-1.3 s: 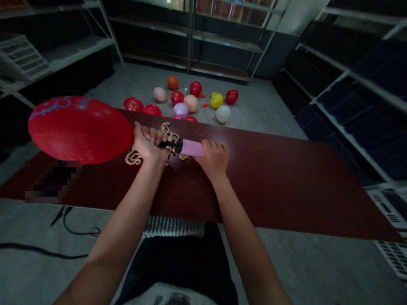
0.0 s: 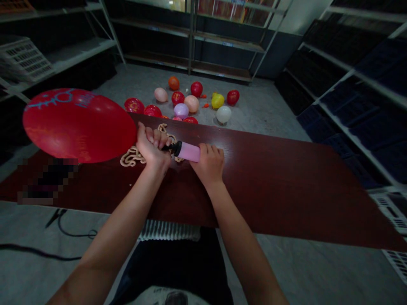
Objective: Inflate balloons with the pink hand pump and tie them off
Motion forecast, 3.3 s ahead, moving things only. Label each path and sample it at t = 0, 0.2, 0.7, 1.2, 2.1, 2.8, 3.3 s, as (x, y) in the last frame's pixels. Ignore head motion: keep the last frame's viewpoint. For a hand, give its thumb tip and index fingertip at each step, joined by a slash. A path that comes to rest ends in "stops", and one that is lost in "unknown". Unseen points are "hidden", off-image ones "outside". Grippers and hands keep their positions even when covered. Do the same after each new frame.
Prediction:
red Hello Kitty balloon: (79, 125) (93, 130) (65, 141) (53, 139) (83, 127) (49, 128) (75, 122)
pink hand pump: (188, 152) (186, 151) (192, 150) (203, 149) (185, 150) (204, 149) (188, 151)
left hand: (140, 122)/(150, 141) (140, 123)/(148, 141) (124, 126)/(133, 143) (110, 126)/(117, 141) (136, 124)/(144, 139) (110, 118)/(119, 134) (130, 120)/(143, 139)
right hand: (193, 154)/(198, 150) (192, 154)/(197, 150) (202, 152)/(205, 145) (214, 151)/(217, 145) (195, 153)/(198, 149) (213, 151)/(220, 145) (195, 155)/(202, 152)

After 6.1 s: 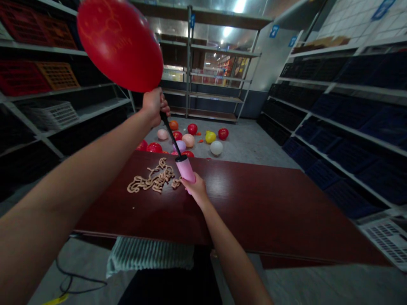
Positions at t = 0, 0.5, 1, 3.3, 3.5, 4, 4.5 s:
red Hello Kitty balloon: (120, 43) (179, 91) (170, 98) (112, 36) (112, 34) (157, 104) (138, 112)
left hand: (164, 93)/(161, 98) (193, 121)/(191, 131) (187, 129)/(184, 134) (158, 93)/(153, 101) (164, 87)/(160, 102) (184, 130)/(182, 140) (169, 131)/(165, 140)

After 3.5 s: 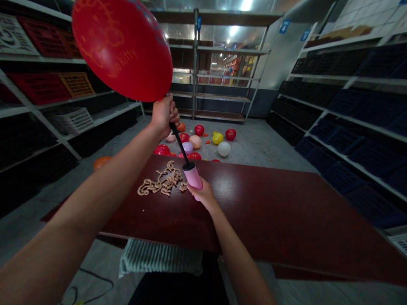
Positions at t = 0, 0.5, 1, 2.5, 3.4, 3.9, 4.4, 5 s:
red Hello Kitty balloon: (123, 47) (165, 109) (147, 117) (142, 115) (97, 52) (155, 97) (139, 89) (109, 75)
left hand: (172, 93)/(168, 108) (192, 134)/(189, 144) (176, 135)/(173, 144) (176, 140)/(172, 146) (158, 95)/(158, 112) (187, 134)/(185, 145) unknown

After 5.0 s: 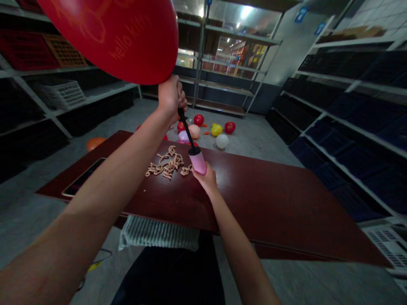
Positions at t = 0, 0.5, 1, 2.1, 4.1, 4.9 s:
red Hello Kitty balloon: (118, 32) (134, 56) (145, 71) (170, 67) (87, 101) (102, 131)
pink hand pump: (197, 160) (202, 160) (196, 160) (206, 159) (196, 150) (217, 165)
right hand: (192, 170)/(198, 167) (195, 166)/(199, 165) (192, 170)/(196, 168) (198, 165)/(203, 166) (202, 159)/(208, 152) (225, 172)/(228, 164)

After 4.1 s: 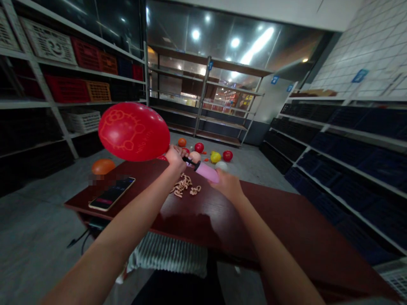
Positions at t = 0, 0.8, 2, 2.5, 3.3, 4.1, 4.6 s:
red Hello Kitty balloon: (134, 131) (136, 152) (135, 164) (149, 149) (130, 160) (149, 153) (136, 156)
pink hand pump: (206, 171) (223, 186) (219, 178) (201, 184) (214, 182) (201, 182) (202, 182)
left hand: (179, 145)/(176, 152) (172, 156)/(173, 168) (166, 154)/(167, 166) (177, 158)/(178, 170) (165, 158)/(167, 169) (168, 157)/(170, 169) (172, 159)/(176, 172)
right hand: (210, 179)/(215, 174) (229, 194)/(232, 186) (226, 183)/(228, 177) (204, 193)/(209, 189) (221, 188)/(223, 183) (206, 188)/(210, 186) (210, 187)/(211, 185)

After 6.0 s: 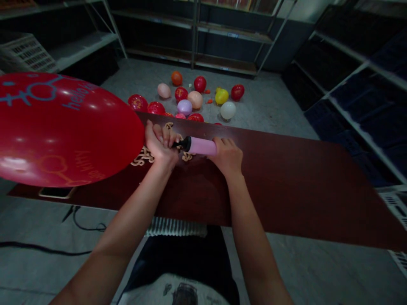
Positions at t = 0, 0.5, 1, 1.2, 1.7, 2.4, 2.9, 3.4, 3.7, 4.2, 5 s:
red Hello Kitty balloon: (67, 130) (57, 141) (71, 142) (86, 128) (64, 131) (49, 132) (81, 97) (57, 114) (54, 129) (63, 139) (51, 130)
pink hand pump: (200, 146) (219, 144) (220, 143) (204, 146) (200, 145) (221, 144) (199, 147) (201, 145) (213, 145) (216, 145) (198, 146)
left hand: (142, 114)/(157, 140) (130, 113)/(142, 136) (127, 117)/(136, 135) (139, 115)/(151, 137) (144, 117)/(155, 138) (122, 112)/(132, 134) (149, 112)/(157, 136) (149, 114)/(158, 137) (139, 115)/(147, 136) (125, 116)/(134, 135) (142, 118)/(151, 139)
right hand: (210, 149)/(213, 145) (230, 146)/(233, 139) (229, 147)/(232, 142) (213, 151)/(217, 146) (211, 148)/(213, 143) (230, 147)/(233, 141) (207, 153)/(212, 148) (210, 149)/(213, 144) (224, 149)/(227, 143) (224, 150)/(227, 145) (210, 149)/(212, 145)

